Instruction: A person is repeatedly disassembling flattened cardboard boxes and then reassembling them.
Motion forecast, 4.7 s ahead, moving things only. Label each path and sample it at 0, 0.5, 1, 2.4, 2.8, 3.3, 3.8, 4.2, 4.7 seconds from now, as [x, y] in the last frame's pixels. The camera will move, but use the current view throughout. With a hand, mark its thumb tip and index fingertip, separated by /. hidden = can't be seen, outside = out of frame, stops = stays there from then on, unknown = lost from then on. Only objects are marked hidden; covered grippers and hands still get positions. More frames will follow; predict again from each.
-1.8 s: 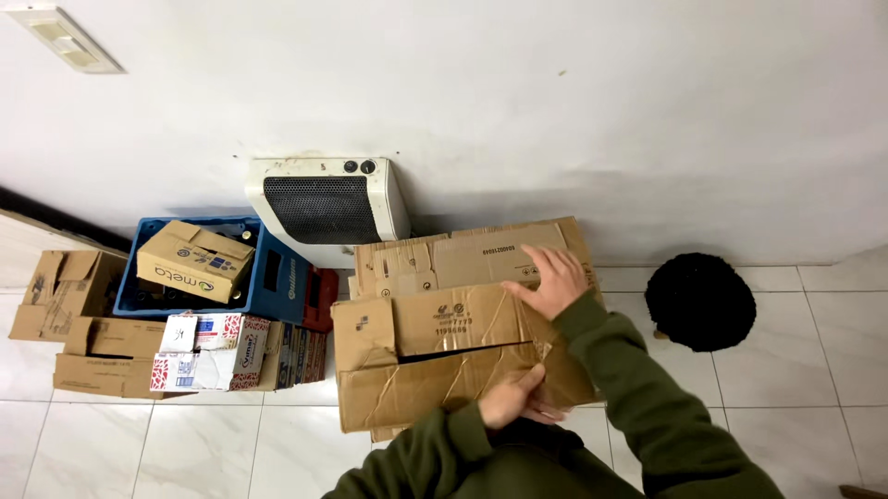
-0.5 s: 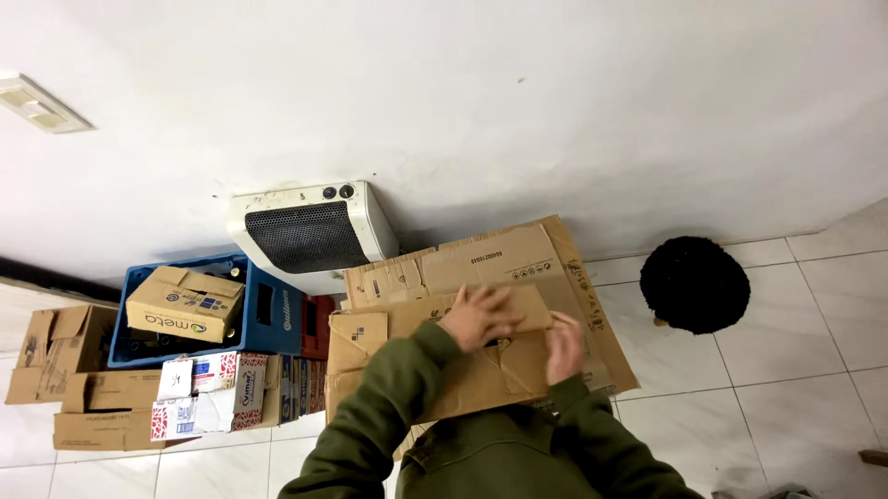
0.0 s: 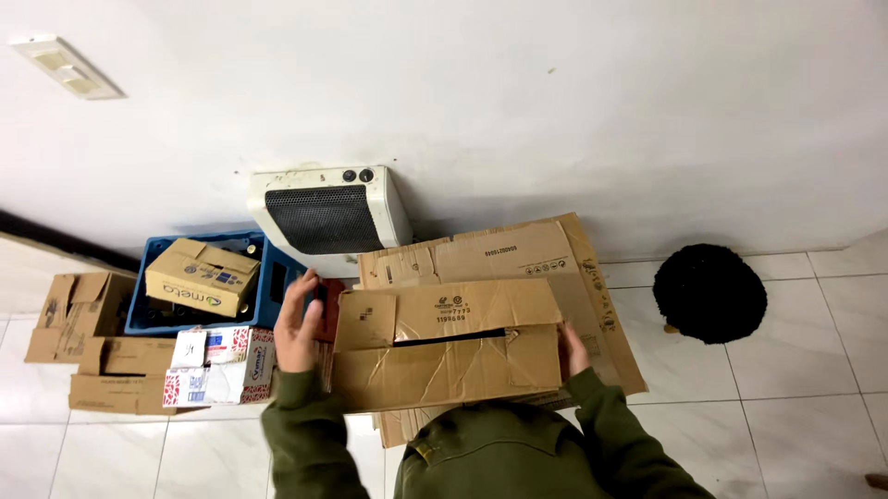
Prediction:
brown Billiken cardboard box: [447, 344] [450, 284] [448, 304] [485, 344] [481, 339] [479, 347] [464, 318] [497, 319] [479, 337]
left hand: [330, 302]/[326, 285] [312, 341]/[321, 301] [312, 294]/[349, 297] [449, 336]/[452, 297] [453, 287]/[443, 289] [455, 308]/[468, 292] [404, 331]/[386, 288] [450, 356]/[422, 361] [558, 411]/[553, 399]
right hand: [567, 311]/[550, 312] [593, 305]/[586, 279] [611, 239]/[596, 257] [578, 322]/[579, 291] [574, 335]/[563, 311] [514, 409]/[540, 337] [536, 327]/[560, 278] [517, 375]/[539, 365] [523, 310]/[525, 278]

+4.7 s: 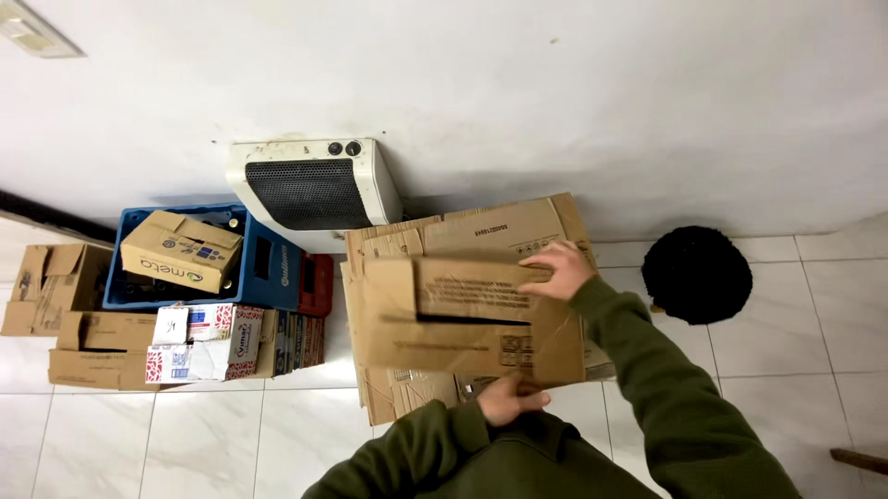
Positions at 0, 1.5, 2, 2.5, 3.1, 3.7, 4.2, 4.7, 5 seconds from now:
brown Billiken cardboard box: [472, 319] [466, 306] [469, 302] [402, 322] [256, 428] outside outside outside outside
left hand: [548, 394]/[543, 381] [495, 279]/[500, 254] [350, 319]/[356, 296] [291, 357]/[276, 335] outside outside outside outside outside
right hand: [518, 293]/[520, 260] [552, 267]/[570, 252] [566, 255]/[562, 254] [502, 278]/[493, 274] [339, 337]/[349, 330] [140, 418]/[166, 406] outside/[16, 378] outside outside/[12, 307]

